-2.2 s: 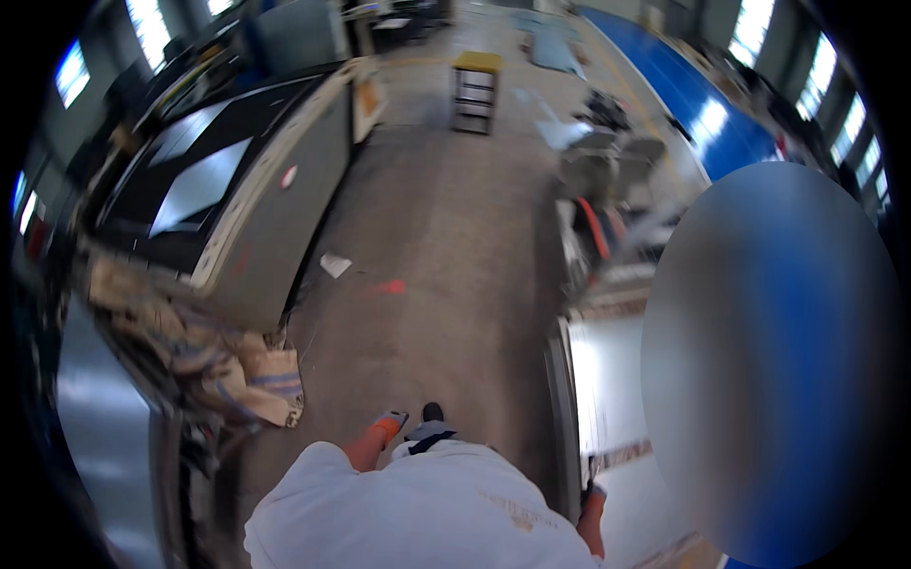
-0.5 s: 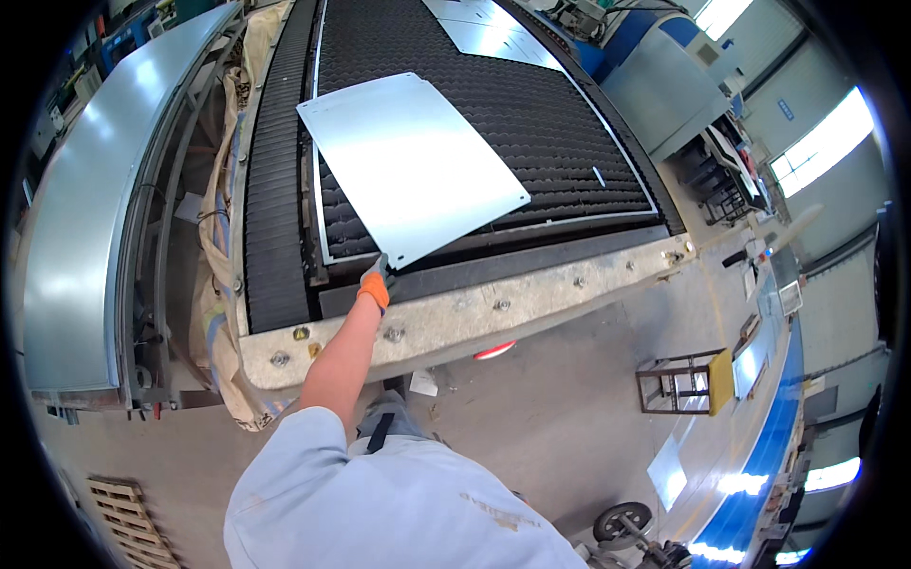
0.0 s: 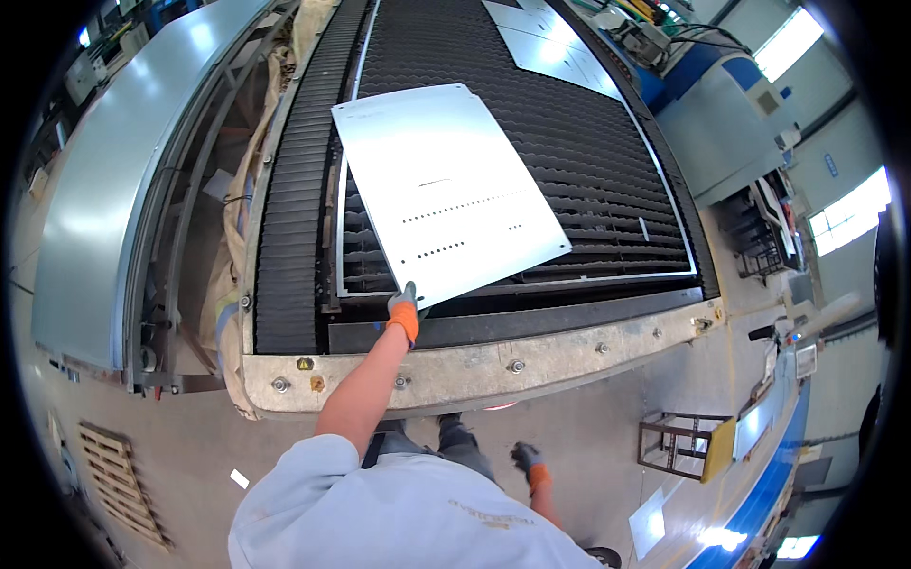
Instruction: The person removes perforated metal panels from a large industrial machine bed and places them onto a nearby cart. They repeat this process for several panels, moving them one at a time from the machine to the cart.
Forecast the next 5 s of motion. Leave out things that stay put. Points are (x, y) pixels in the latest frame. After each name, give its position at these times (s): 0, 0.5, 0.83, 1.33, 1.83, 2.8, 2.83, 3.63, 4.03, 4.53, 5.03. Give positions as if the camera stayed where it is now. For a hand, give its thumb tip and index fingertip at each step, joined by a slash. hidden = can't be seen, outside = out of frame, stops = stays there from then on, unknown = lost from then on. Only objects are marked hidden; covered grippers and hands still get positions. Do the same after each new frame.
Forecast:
large perforated metal panel: (444, 188) (438, 177) (453, 183) (441, 179) (434, 179) (427, 304) (433, 305) (307, 534) outside outside outside
left hand: (412, 280)/(414, 285) (385, 263)/(372, 277) (393, 267)/(375, 271) (390, 258)/(374, 262) (365, 254)/(359, 264) (367, 398)/(353, 405) (365, 401)/(353, 408) outside outside outside outside
right hand: (518, 443)/(515, 443) (553, 336)/(548, 330) (566, 256)/(565, 250) (534, 215)/(552, 216) (549, 210)/(553, 216) (530, 283)/(526, 289) (531, 285)/(527, 290) (317, 458)/(325, 449) (248, 562)/(248, 552) outside outside

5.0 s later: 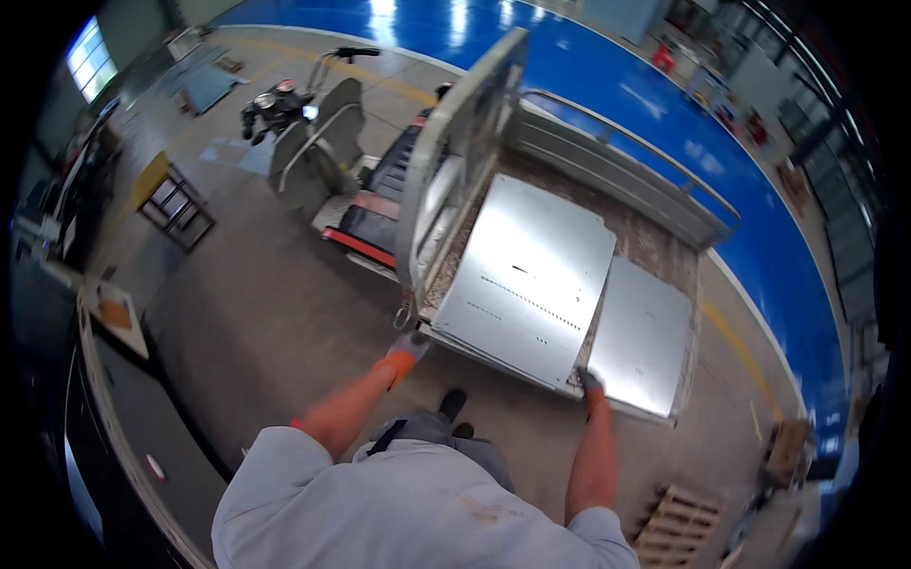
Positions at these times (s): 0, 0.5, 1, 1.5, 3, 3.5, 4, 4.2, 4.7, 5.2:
left hand: (426, 348)/(407, 335) (338, 508)/(332, 509) (266, 464)/(274, 473) (197, 390)/(204, 397) (144, 168)/(146, 172) (141, 170)/(143, 175) (103, 194)/(104, 199) (106, 204)/(111, 206) (91, 234)/(93, 234) (55, 325)/(56, 327)
right hand: (575, 376)/(582, 373) (488, 427)/(493, 428) (387, 364)/(397, 367) (287, 304)/(297, 308) (209, 114)/(214, 118) (165, 114)/(169, 116) (128, 158)/(131, 158) (107, 179)/(110, 179) (75, 236)/(77, 235) (65, 275)/(67, 272)

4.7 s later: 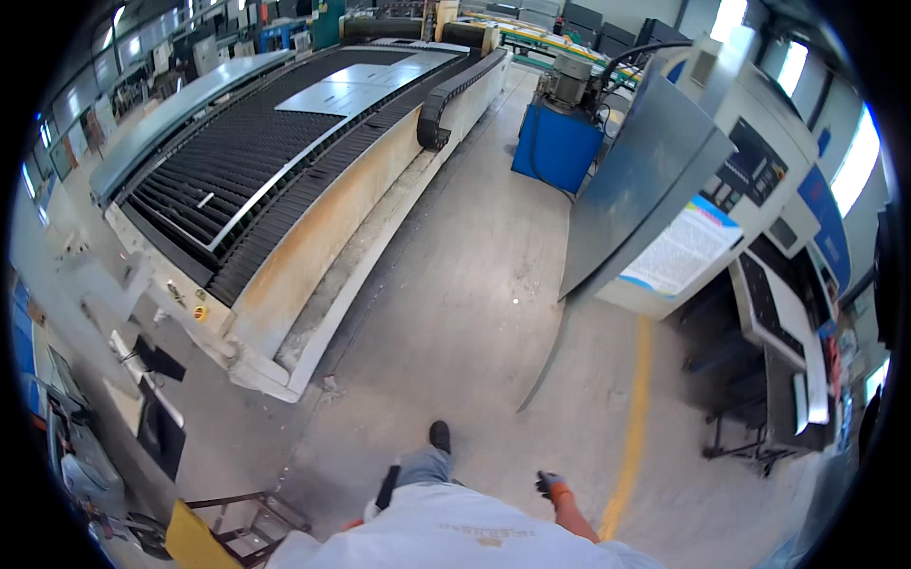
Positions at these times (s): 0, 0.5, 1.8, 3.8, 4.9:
large perforated metal panel: (330, 98) (330, 98) (340, 115) (335, 103) (357, 91)
left hand: (367, 509)/(366, 511) (389, 261)/(390, 263) (349, 128)/(342, 136) (320, 123)/(316, 130) (394, 93)/(392, 98)
right hand: (537, 471)/(536, 476) (532, 369)/(533, 379) (491, 160)/(492, 167) (472, 127)/(474, 132) (468, 97)/(468, 99)

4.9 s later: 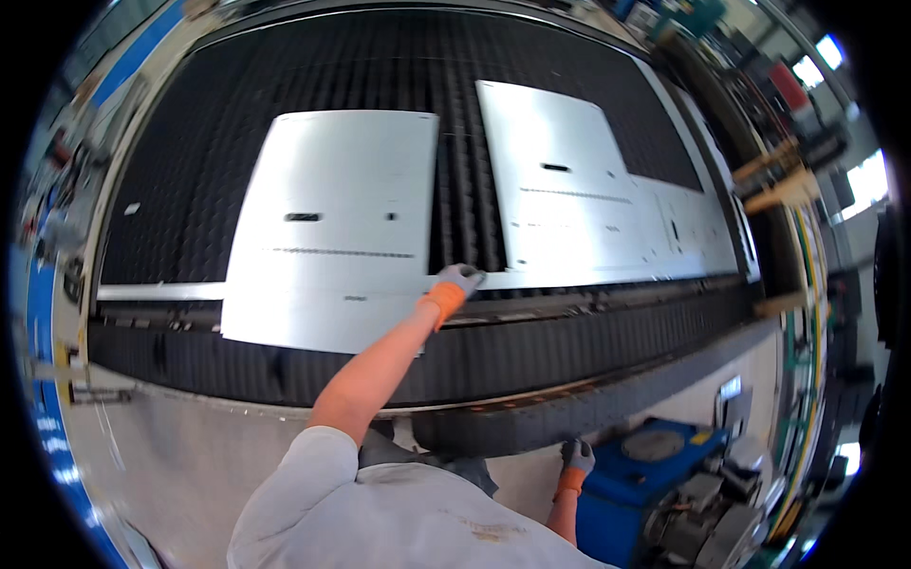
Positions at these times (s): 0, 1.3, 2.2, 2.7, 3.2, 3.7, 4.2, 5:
large perforated metal panel: (562, 178) (498, 190) (352, 228) (327, 217) stops
small perforated metal panel: (678, 228) (678, 228) (678, 228) (678, 228) (679, 234) (683, 234) (681, 231) (623, 167)
left hand: (488, 276)/(480, 277) (428, 209)/(403, 197) (307, 322)/(288, 300) (348, 387)/(329, 372) (448, 409)/(431, 401) (446, 415)/(430, 408) (436, 443)/(420, 437) (403, 477)/(393, 472)
right hand: (576, 444)/(572, 443) (611, 339)/(582, 329) (460, 367)/(445, 369) (658, 263)/(648, 255) (654, 251)/(643, 243) (658, 252)/(647, 240) (662, 241)/(652, 231) (640, 234)/(635, 222)

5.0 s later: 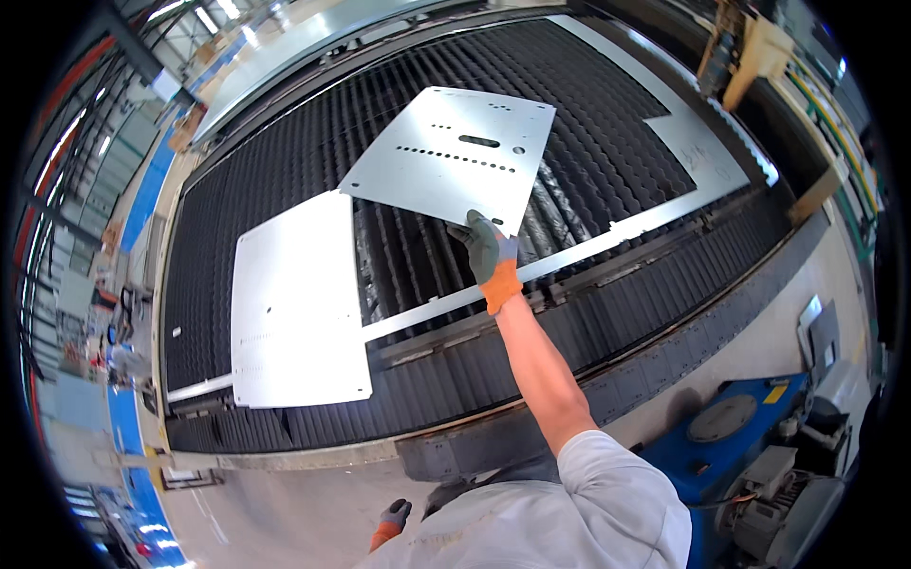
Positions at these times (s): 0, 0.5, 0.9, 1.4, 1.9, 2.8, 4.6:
large perforated metal panel: (299, 306) (299, 306) (299, 306) (295, 314) (302, 312) (290, 380) (313, 376)
small perforated metal panel: (455, 154) (271, 275) (276, 319) (275, 312) (279, 326) (270, 400) (291, 392)
left hand: (409, 502)/(406, 499) (350, 525)/(350, 522) (288, 496)/(287, 493) (235, 384)/(235, 389) (257, 391)/(255, 392) (254, 455)/(252, 458) (250, 385)/(252, 390)
right hand: (476, 217)/(472, 206) (303, 335)/(303, 338) (358, 344)/(371, 337) (379, 338)/(397, 333) (369, 348)/(393, 343) (356, 441)/(376, 438) (358, 361)/(379, 367)

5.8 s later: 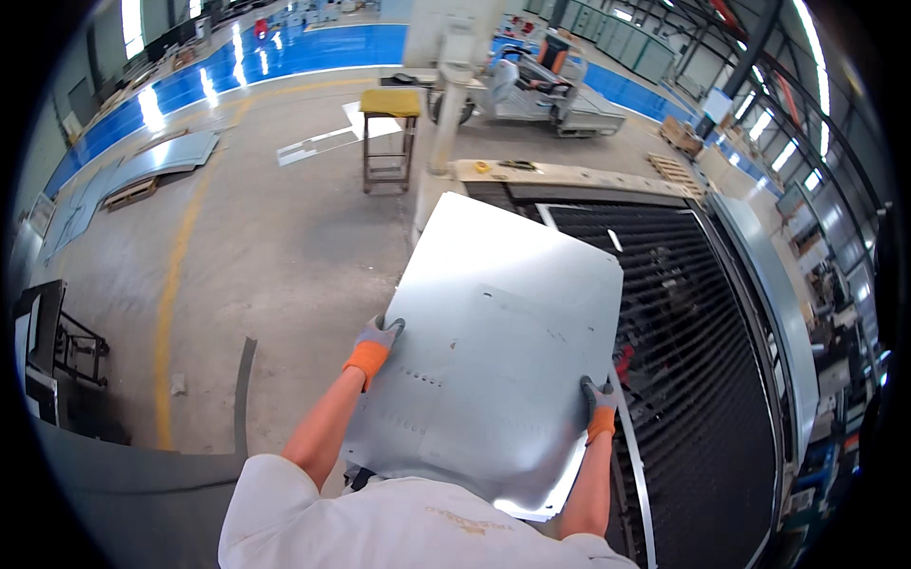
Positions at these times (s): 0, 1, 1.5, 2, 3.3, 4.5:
large perforated metal panel: (491, 349) (270, 150) (279, 101) (329, 63) (484, 53) (613, 101)
small perforated metal panel: (505, 377) (282, 165) (285, 107) (332, 68) (475, 56) (611, 103)
left hand: (400, 319)/(386, 315) (203, 193)/(201, 201) (221, 125)/(216, 133) (287, 64)/(281, 68) (477, 41)/(476, 43) (605, 88)/(602, 91)
right hand: (586, 382)/(592, 384) (317, 127)/(333, 129) (316, 81)/(329, 83) (360, 59)/(370, 66) (489, 67)/(487, 70) (632, 116)/(631, 117)

